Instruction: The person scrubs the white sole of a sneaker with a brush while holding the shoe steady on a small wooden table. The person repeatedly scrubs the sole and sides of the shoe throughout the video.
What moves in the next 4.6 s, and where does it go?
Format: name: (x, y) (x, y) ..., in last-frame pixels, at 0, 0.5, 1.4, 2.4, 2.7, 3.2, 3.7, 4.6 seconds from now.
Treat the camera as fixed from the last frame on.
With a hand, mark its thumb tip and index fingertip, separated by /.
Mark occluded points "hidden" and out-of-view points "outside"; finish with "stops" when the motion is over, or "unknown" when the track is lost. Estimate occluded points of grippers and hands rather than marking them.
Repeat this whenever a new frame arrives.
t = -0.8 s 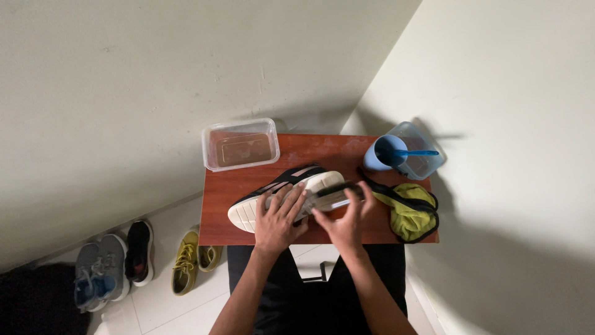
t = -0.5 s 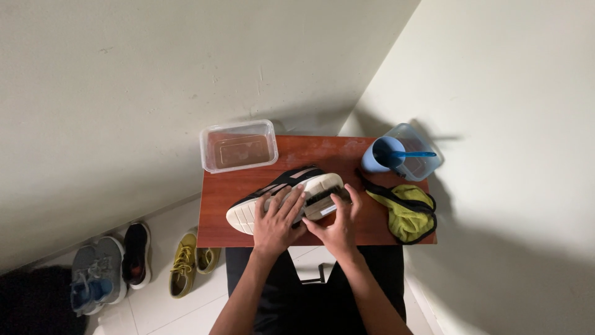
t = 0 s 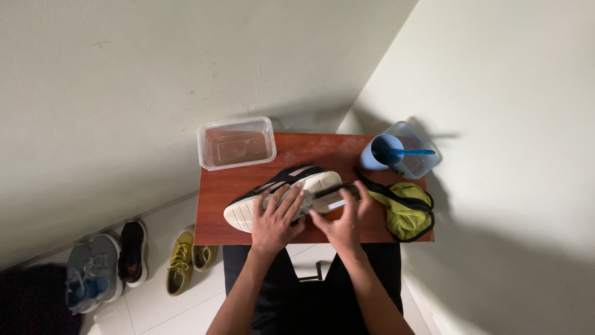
brown scrubbing brush: (334, 198) (340, 197) (341, 207) (350, 208) (334, 195) (344, 186) (337, 192) (332, 211)
right hand: (311, 211)/(341, 190) (316, 207)/(345, 189) (317, 219)/(344, 195) (348, 219)/(360, 204) (328, 207)/(342, 192) (336, 195)/(356, 180) (332, 200)/(342, 189) (326, 219)/(337, 206)

